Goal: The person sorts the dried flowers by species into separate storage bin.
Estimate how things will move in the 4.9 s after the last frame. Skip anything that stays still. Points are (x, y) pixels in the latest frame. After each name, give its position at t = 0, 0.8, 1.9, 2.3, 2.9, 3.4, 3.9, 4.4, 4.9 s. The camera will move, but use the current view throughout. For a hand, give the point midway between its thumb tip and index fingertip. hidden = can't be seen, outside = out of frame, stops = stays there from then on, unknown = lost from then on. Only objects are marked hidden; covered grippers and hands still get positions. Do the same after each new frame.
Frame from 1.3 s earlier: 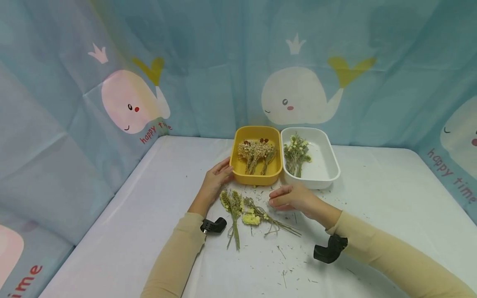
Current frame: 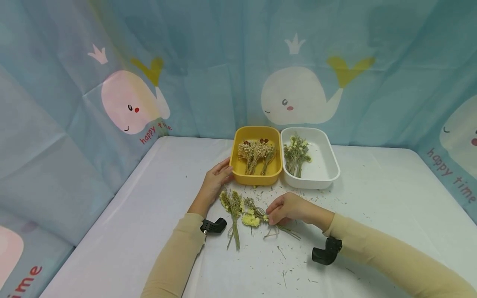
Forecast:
dried bouquet with large pale yellow blooms: (260, 217) (261, 217) (279, 179) (292, 163) (305, 149) (303, 148) stops
right hand: (263, 220) (265, 220) (283, 187) (295, 170) (307, 152) (304, 150) (302, 155) (301, 157) (293, 167)

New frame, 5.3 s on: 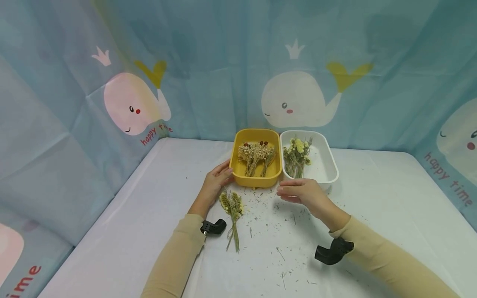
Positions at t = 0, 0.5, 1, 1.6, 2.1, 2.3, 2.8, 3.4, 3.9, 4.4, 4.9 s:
dried green and yellow bouquet tied with twine: (233, 213) (233, 213) (233, 213) (233, 212) (232, 211) (231, 210) (233, 208) (244, 215) (257, 207) (264, 199) (281, 179)
right hand: (275, 189) (254, 208) (238, 223) (227, 227) (225, 227) (225, 224) (227, 224) (240, 228) (254, 222) (262, 214) (278, 195)

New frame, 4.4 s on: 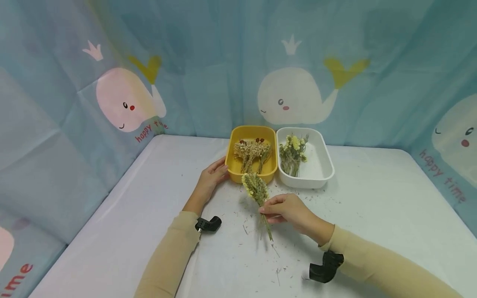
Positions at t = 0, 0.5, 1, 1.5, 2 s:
dried green and yellow bouquet tied with twine: (259, 197) (277, 177) (301, 154) (314, 147) (309, 149)
right hand: (257, 212) (274, 193) (298, 166) (309, 155) (305, 157)

